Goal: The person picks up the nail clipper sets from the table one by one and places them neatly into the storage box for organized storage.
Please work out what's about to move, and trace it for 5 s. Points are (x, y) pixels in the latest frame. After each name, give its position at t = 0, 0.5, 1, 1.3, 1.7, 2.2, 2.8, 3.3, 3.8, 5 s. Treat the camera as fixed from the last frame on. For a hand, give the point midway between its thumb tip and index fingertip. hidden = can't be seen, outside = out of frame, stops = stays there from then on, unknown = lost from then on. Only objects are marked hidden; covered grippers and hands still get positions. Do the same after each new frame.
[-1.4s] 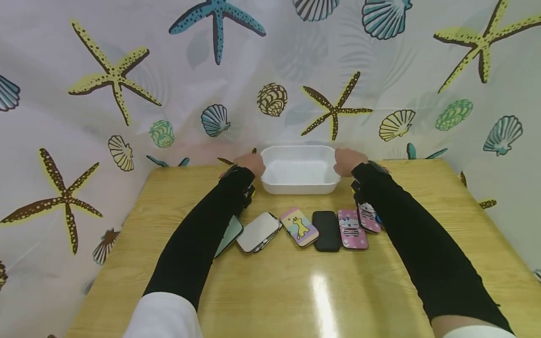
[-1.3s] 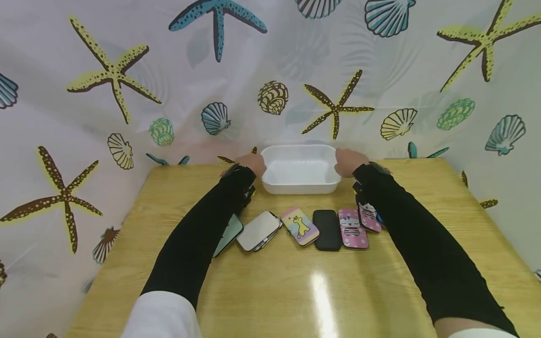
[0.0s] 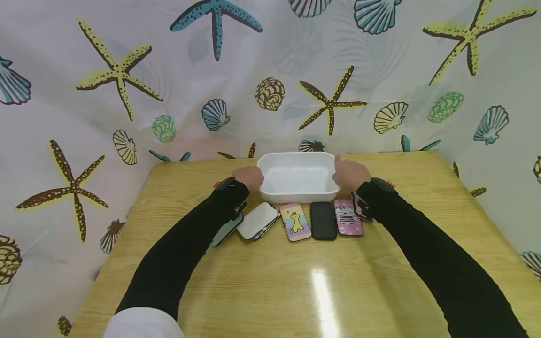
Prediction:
mint green nail clipper case: (227, 229) (227, 229) (227, 229) (227, 229) (227, 229) (227, 229) (227, 224) (226, 224) (227, 225) (297, 171)
left hand: (261, 180) (262, 180) (261, 178) (261, 176) (260, 178) (257, 174) (240, 218) (231, 221) (234, 221) (300, 170)

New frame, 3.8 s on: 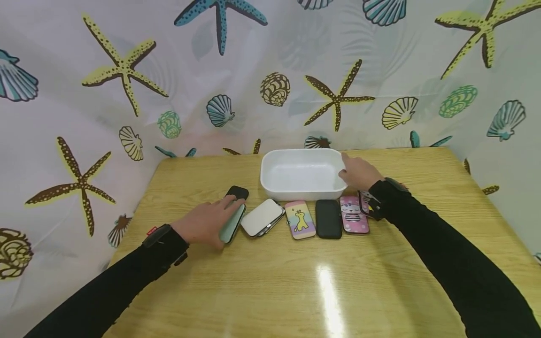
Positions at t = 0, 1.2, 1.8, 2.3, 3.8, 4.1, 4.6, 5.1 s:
mint green nail clipper case: (232, 222) (303, 168) (323, 180) (331, 184) (328, 180) stops
left hand: (238, 218) (306, 167) (324, 183) (331, 185) (265, 173) stops
right hand: (340, 163) (341, 163) (341, 164) (341, 163) (340, 163) (340, 163) (347, 161) (366, 187)

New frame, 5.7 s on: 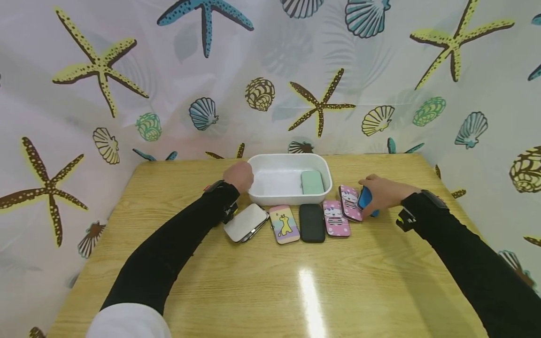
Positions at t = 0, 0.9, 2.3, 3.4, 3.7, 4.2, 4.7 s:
blue nail clipper case: (368, 201) (298, 170) (289, 186) stops
right hand: (354, 195) (291, 168) (283, 190) (297, 177) (316, 171) (340, 185) (340, 198)

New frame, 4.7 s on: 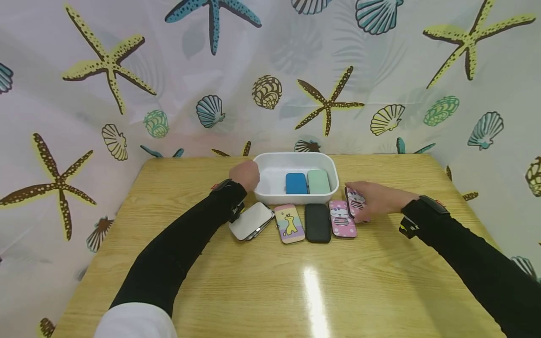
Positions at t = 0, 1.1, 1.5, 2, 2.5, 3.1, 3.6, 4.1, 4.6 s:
pink cartoon cat nail clipper case: (356, 202) (316, 169) (283, 173) (272, 180) (271, 184) stops
right hand: (347, 199) (309, 168) (278, 172) (265, 181) (266, 186) (266, 186) (270, 183) (300, 167) (330, 169)

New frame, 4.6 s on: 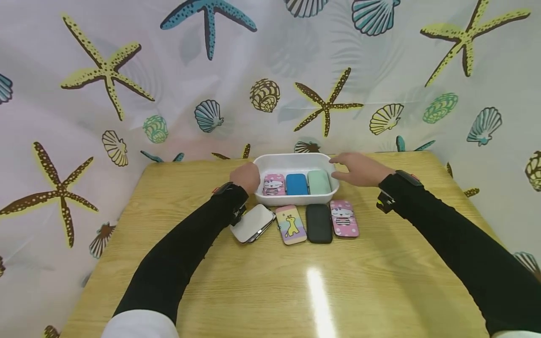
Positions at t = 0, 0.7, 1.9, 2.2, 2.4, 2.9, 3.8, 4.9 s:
pink cartoon cat nail clipper case: (344, 219) (344, 219) (353, 211) (341, 187) (328, 179) (310, 177) (313, 186) (304, 190)
right hand: (329, 170) (339, 205) (345, 207) (335, 186) (322, 177) (306, 176) (311, 184) (318, 212)

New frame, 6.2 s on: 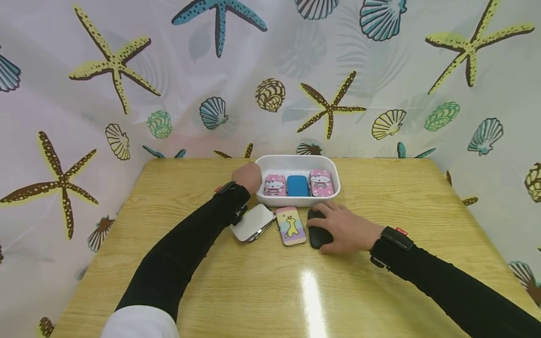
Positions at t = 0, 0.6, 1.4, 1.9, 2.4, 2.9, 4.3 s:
black nail clipper case: (320, 229) (321, 233) (313, 205) (299, 176) (296, 183) (296, 186) (298, 187)
right hand: (312, 234) (314, 233) (305, 206) (292, 177) (287, 181) (289, 185) (289, 189)

